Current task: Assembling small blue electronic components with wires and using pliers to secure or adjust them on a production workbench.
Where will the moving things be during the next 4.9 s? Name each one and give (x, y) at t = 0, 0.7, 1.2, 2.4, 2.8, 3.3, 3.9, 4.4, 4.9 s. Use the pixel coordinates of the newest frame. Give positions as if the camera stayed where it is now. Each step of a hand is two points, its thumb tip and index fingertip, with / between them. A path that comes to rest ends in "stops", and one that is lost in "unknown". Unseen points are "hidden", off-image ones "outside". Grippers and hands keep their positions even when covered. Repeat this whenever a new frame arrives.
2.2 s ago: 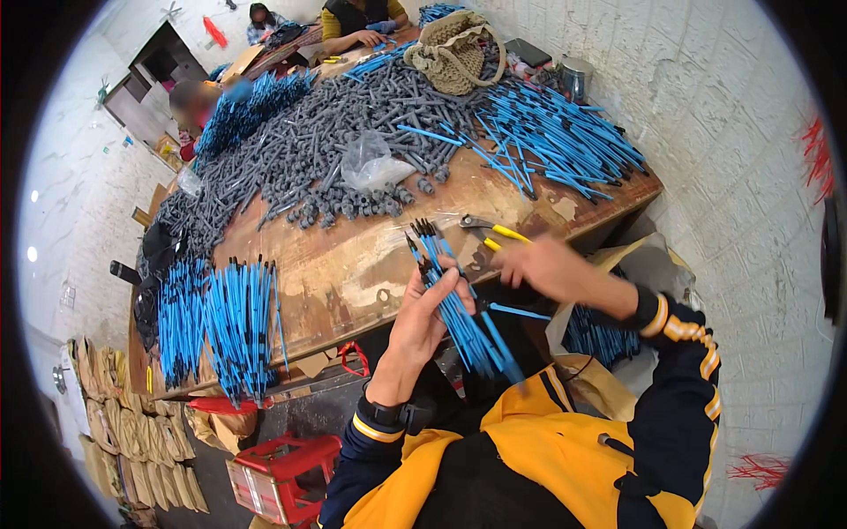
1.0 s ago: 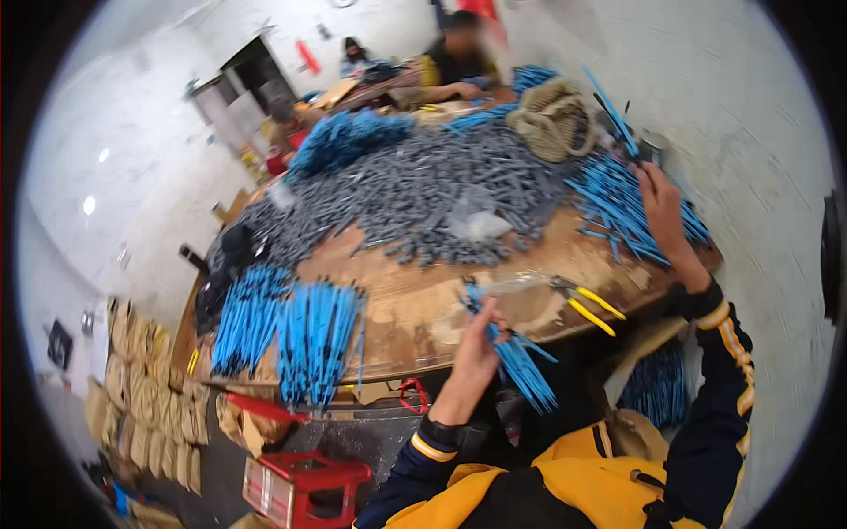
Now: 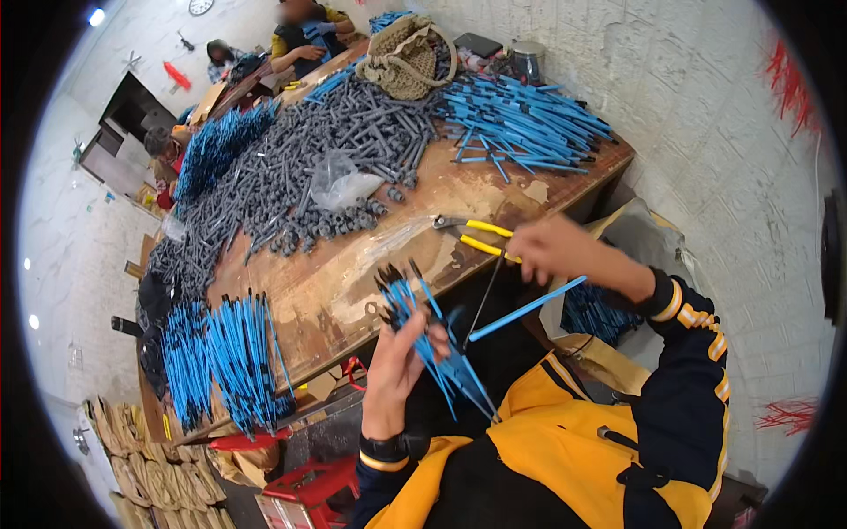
bundle of blue ribs with black tips: (430, 341) (419, 344) (418, 336) (419, 334) (400, 371) (388, 349) (357, 351) (357, 367) (387, 359)
blue folding rib: hidden hidden (527, 158) (486, 343) (407, 349) hidden hidden hidden hidden
blue folding rib: hidden hidden hidden (400, 211) (400, 211) (409, 220) (335, 175) (369, 375) hidden
left hand: (424, 320)/(421, 311) (424, 343)/(423, 331) (402, 311)/(405, 299) (426, 316)/(420, 300) (387, 341)/(385, 332) (403, 349)/(403, 339) (338, 334)/(337, 320) (353, 344)/(341, 327) (381, 340)/(377, 339)
right hand: (517, 256)/(518, 265) (519, 140)/(516, 131) (547, 69)/(550, 73) (469, 300)/(469, 297) (439, 321)/(435, 321) (420, 208)/(408, 203) (352, 175)/(338, 167) (376, 343)/(375, 327) (430, 354)/(428, 337)

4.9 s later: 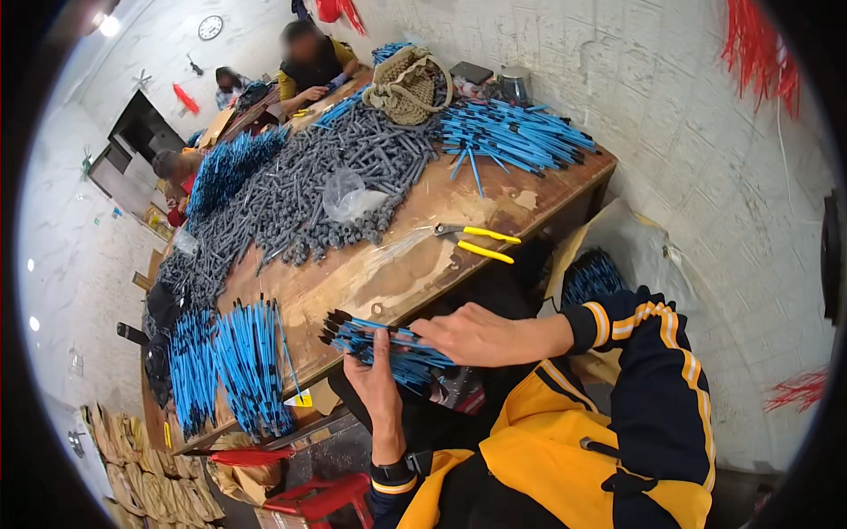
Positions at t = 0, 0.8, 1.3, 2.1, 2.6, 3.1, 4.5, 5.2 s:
bundle of blue ribs with black tips: (386, 349) (389, 326) (384, 342) (374, 330) (397, 331) (416, 345) stops
left hand: (381, 331)/(377, 330) (387, 320)/(379, 310) (386, 326)/(385, 318) (366, 316)/(376, 293) (406, 316)/(412, 304) (425, 336)/(425, 320) (414, 325)/(415, 308) (410, 319)/(418, 304)
right hand: (426, 344)/(424, 327) (573, 137)/(569, 126) (578, 146)/(577, 139) (429, 259)/(424, 254) (376, 316)/(369, 295) (408, 272)/(405, 264) (382, 231)/(369, 222) (392, 252)/(389, 253)

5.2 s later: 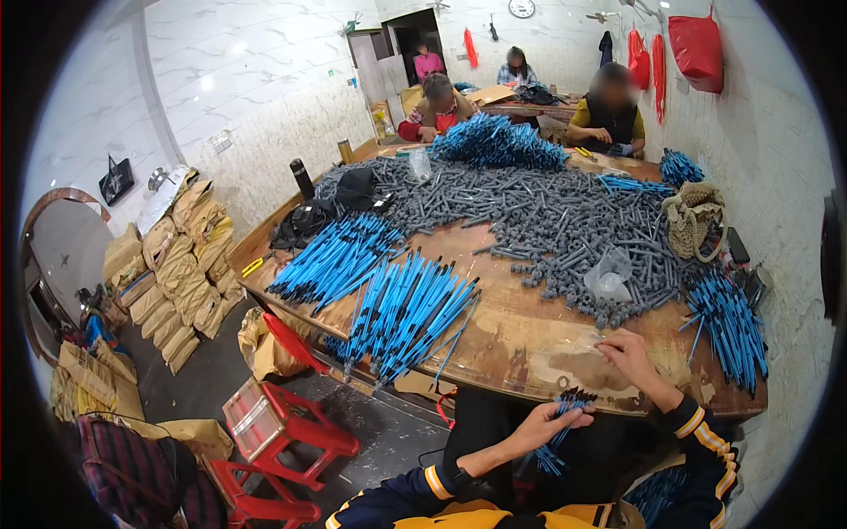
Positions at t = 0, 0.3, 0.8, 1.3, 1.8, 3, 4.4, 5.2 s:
bundle of blue ribs with black tips: (560, 426) (570, 414) (563, 420) (568, 417) (550, 435) (547, 454) (549, 462) (545, 462)
thin metal wire: hidden hidden (599, 350) (609, 363) hidden (574, 418) (571, 424) (564, 423)
left hand: (576, 410)/(588, 404) (588, 412)/(598, 399) (582, 418)/(593, 408) (585, 411)/(596, 398) (569, 417)/(578, 411) (564, 443)/(575, 438) (568, 441)/(582, 445) (566, 443)/(582, 446)
right hand: (604, 348)/(600, 346) (617, 340)/(613, 334) (611, 352)/(612, 350) (618, 366)/(618, 359) (601, 403)/(596, 390) (595, 433)/(584, 415) (591, 431)/(585, 420) (588, 431)/(577, 419)

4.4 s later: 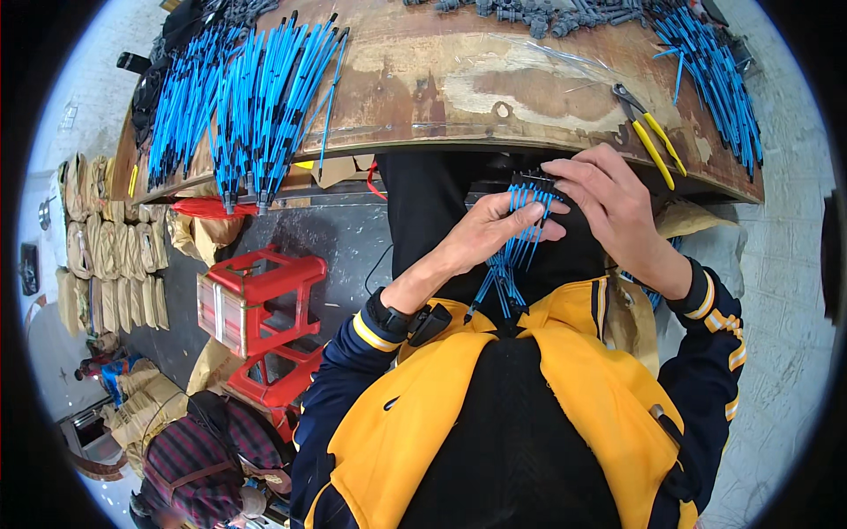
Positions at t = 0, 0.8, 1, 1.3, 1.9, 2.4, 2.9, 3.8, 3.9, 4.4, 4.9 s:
bundle of blue ribs with black tips: (519, 238) (514, 239) (521, 234) (534, 175) (538, 176) (518, 163) (508, 167) (516, 166) (517, 165) (521, 167) (527, 170)
thin metal wire: (537, 177) (526, 177) (522, 172) hidden hidden hidden (513, 132) (516, 127) (517, 125) (525, 127) (527, 131)
thin metal wire: hidden hidden hidden hidden hidden (541, 35) (552, 97) (560, 94) (558, 93) (553, 93) (549, 95)
left hand: (539, 203)/(560, 206) (536, 208)/(560, 209) (543, 208)/(562, 205) (554, 167)/(564, 153) (568, 182)/(579, 175) (546, 174)/(561, 165) (533, 154)/(544, 142) (539, 150)/(552, 143) (538, 148)/(551, 141) (548, 152)/(558, 142) (550, 156)/(557, 138)
right hand: (571, 188)/(557, 170) (567, 188)/(545, 170) (557, 180)/(543, 153) (577, 74)/(575, 64) (527, 19)/(530, 14) (555, 35)/(552, 27) (588, 126)/(564, 93) (593, 112)/(576, 87) (588, 108)/(572, 84) (591, 115)/(563, 79) (588, 130)/(559, 81)

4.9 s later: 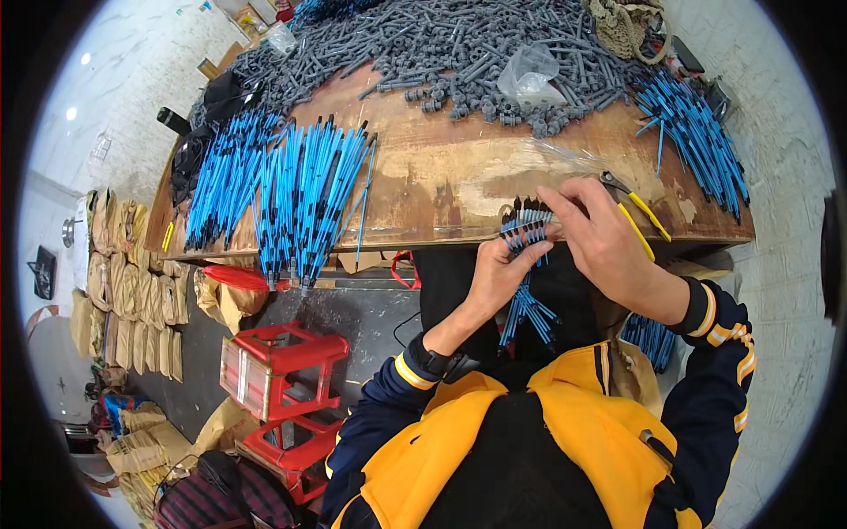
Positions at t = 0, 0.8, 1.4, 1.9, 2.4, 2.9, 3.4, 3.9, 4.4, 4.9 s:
bundle of blue ribs with black tips: (527, 262) (519, 259) (522, 256) (523, 255) (529, 257) (529, 281) (494, 231) (510, 335) (505, 267) (507, 247)
thin metal wire: (525, 229) (519, 228) (524, 226) (524, 223) (533, 230) (526, 268) (516, 314) (501, 368) hidden hidden
thin metal wire: (537, 202) (530, 207) (534, 205) (559, 198) (550, 209) (536, 242) (519, 279) (499, 317) hidden hidden
left hand: (545, 248)/(551, 231) (539, 250)/(552, 237) (542, 250)/(553, 236) (540, 247)/(554, 233) (552, 252)/(566, 240) (552, 272)/(562, 251) (503, 166)/(492, 131) (531, 350)/(551, 335) (523, 255)/(534, 242) (523, 239)/(526, 233)
right hand: (571, 225)/(544, 192) (568, 212)/(538, 197) (575, 213)/(542, 195) (598, 199)/(580, 184) (611, 219)/(586, 199) (583, 185)/(554, 181) (552, 245)/(489, 277) (547, 263)/(486, 284) (572, 252)/(561, 234) (513, 238)/(499, 220)

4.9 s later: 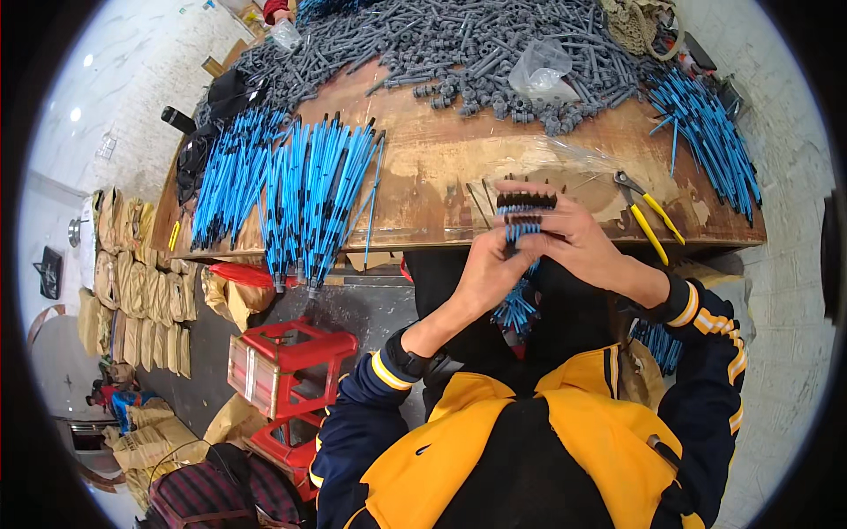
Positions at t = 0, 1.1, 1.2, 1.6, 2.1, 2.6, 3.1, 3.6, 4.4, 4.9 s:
bundle of blue ribs with black tips: (519, 251) (514, 265) stops
thin metal wire: hidden hidden (499, 290) (501, 284) (524, 279) (535, 287) (537, 284) stops
thin metal wire: hidden hidden (509, 258) (509, 261) (528, 258) (535, 264) stops
thin metal wire: hidden hidden hidden hidden (554, 145) (532, 181) (526, 182) (529, 181) (516, 181) hidden
left hand: (535, 243)/(539, 236) (529, 261)/(536, 229) (525, 264)/(540, 228) (514, 264)/(532, 233) (515, 260)/(537, 232) (510, 262)/(535, 227) (518, 261)/(535, 221) stops
right hand: (525, 243)/(512, 224) (518, 275)/(502, 265) (519, 278)/(505, 270) (564, 254)/(569, 233) (573, 180)/(571, 171) (554, 199)/(542, 184) (549, 194)/(534, 182) (550, 195)/(547, 187) (535, 187)/(525, 178) (529, 189)/(514, 177)

